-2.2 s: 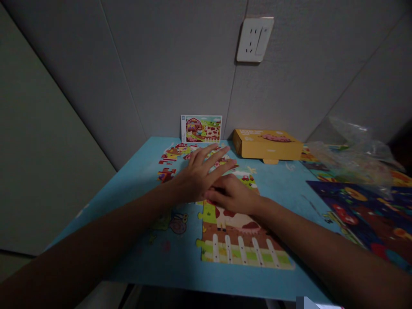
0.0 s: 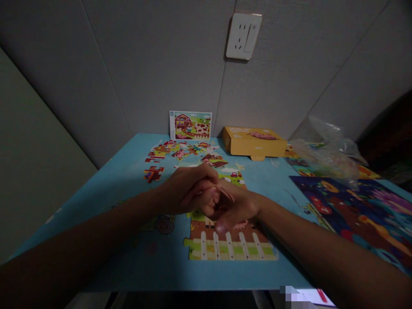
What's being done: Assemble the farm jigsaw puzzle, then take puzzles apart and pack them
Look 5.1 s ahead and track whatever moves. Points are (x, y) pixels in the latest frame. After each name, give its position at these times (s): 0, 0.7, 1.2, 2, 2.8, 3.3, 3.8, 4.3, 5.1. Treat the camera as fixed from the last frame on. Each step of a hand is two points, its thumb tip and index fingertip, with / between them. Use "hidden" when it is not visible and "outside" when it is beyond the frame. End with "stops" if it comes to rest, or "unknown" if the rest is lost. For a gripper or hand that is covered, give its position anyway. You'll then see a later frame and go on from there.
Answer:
green and tan puzzle piece: (161, 150) (161, 150) (161, 150) (161, 150) (161, 150) (160, 150) (202, 163) (210, 162) (207, 163)
left hand: (211, 190)/(216, 184) (210, 190)/(212, 186) (209, 190)/(207, 190) (208, 190)/(210, 188) (145, 135)/(148, 139) (169, 154)/(158, 148) (194, 159)/(196, 150) (173, 141)/(177, 141) (204, 179)/(209, 142)
right hand: (223, 246)/(198, 212) (221, 238)/(200, 213) (221, 240)/(196, 214) (215, 233)/(199, 215) (226, 150)/(211, 171) (224, 150)/(211, 173) (204, 169)/(204, 170) (206, 165)/(217, 177) (203, 171)/(209, 179)

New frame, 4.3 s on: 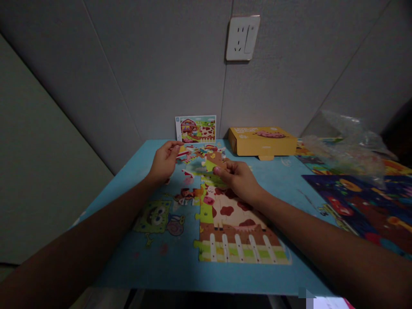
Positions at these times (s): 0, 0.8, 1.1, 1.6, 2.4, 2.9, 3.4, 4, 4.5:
green and tan puzzle piece: (215, 165) (211, 166) (209, 166) (188, 149) (175, 154) hidden hidden (175, 156) (188, 150)
left hand: (180, 146)/(183, 145) (211, 181)/(213, 145) (207, 178)/(210, 146) (195, 159)/(183, 129) (180, 156)/(179, 151) (180, 157)/(179, 151) (177, 153)/(172, 142) (182, 158)/(181, 153) (193, 161)/(192, 139)
right hand: (212, 168)/(223, 179) (209, 173)/(216, 181) (207, 175)/(214, 182) (209, 169)/(224, 183) (219, 159)/(217, 182) (218, 160)/(218, 184) (219, 158)/(219, 182) (221, 158)/(219, 182) (221, 157)/(218, 178)

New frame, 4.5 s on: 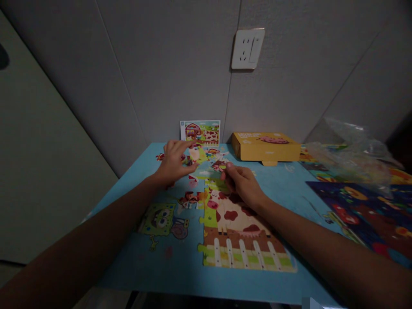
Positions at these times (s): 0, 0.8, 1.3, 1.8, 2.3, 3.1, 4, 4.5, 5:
green and tan puzzle piece: (196, 154) (216, 181) (215, 182) (217, 181) (216, 181) (216, 180) (170, 142) (204, 210) (197, 216)
left hand: (197, 164)/(197, 143) (215, 195)/(214, 177) (216, 201)/(209, 181) (214, 187)/(214, 178) (208, 183)/(213, 178) (208, 181)/(213, 178) (164, 140)/(167, 134) (202, 197)/(206, 201) (195, 205)/(185, 205)
right hand: (226, 162)/(222, 182) (221, 168)/(230, 187) (218, 170)/(228, 189) (220, 167)/(229, 187) (219, 168)/(227, 188) (220, 167)/(228, 186) (221, 168)/(226, 178) stops

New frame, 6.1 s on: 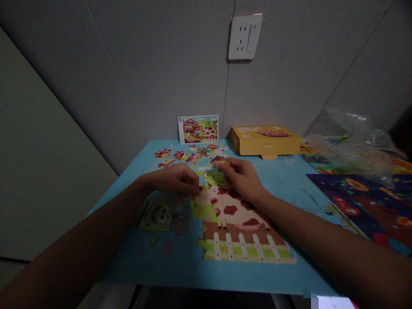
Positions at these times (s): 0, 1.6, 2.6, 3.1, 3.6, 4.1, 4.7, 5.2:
green and tan puzzle piece: (203, 201) (218, 162) stops
red barn puzzle piece: (179, 154) hidden (205, 168) (190, 174) (191, 175) (190, 177) (192, 182) (190, 181)
right hand: (218, 163)/(222, 176) (227, 167)/(225, 162) (214, 170)/(221, 182) (214, 171)/(222, 185) stops

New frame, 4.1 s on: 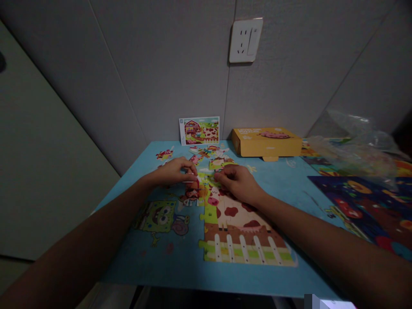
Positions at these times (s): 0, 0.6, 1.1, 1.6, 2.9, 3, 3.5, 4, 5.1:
left hand: (197, 179)/(195, 177) (199, 189)/(205, 182) (197, 194)/(204, 185) (196, 198)/(204, 184) (197, 190)/(202, 185) (197, 189)/(202, 185) (192, 188)/(205, 178) (201, 192)/(207, 182) (207, 213)/(216, 182)
right hand: (215, 174)/(224, 188) (215, 174)/(224, 188) (215, 174)/(224, 188) (215, 174)/(224, 188) (215, 175)/(223, 188) (215, 175)/(223, 188) (215, 175)/(222, 188) (218, 187)/(230, 196) (220, 178)/(228, 188)

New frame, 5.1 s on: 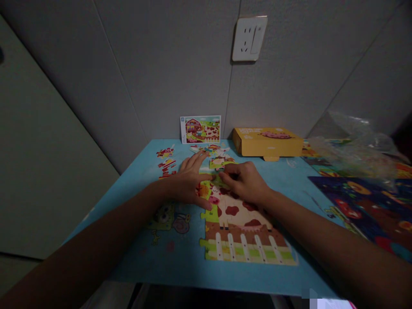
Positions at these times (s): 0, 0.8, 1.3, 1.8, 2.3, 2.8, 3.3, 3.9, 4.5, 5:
left hand: (208, 212)/(217, 181) (201, 191)/(198, 181) (195, 184)/(196, 177) (192, 195)/(196, 176) (205, 201)/(201, 179) (217, 236)/(216, 181) (213, 244)/(217, 183) (210, 170)/(212, 167) (192, 159)/(194, 168) (188, 165)/(191, 172)
right hand: (221, 177)/(229, 187) (220, 179)/(229, 187) (220, 174)/(231, 185) (220, 182)/(228, 191) (220, 183)/(229, 193) (224, 189)/(233, 196) (220, 185)/(229, 192) (230, 179)/(232, 185) stops

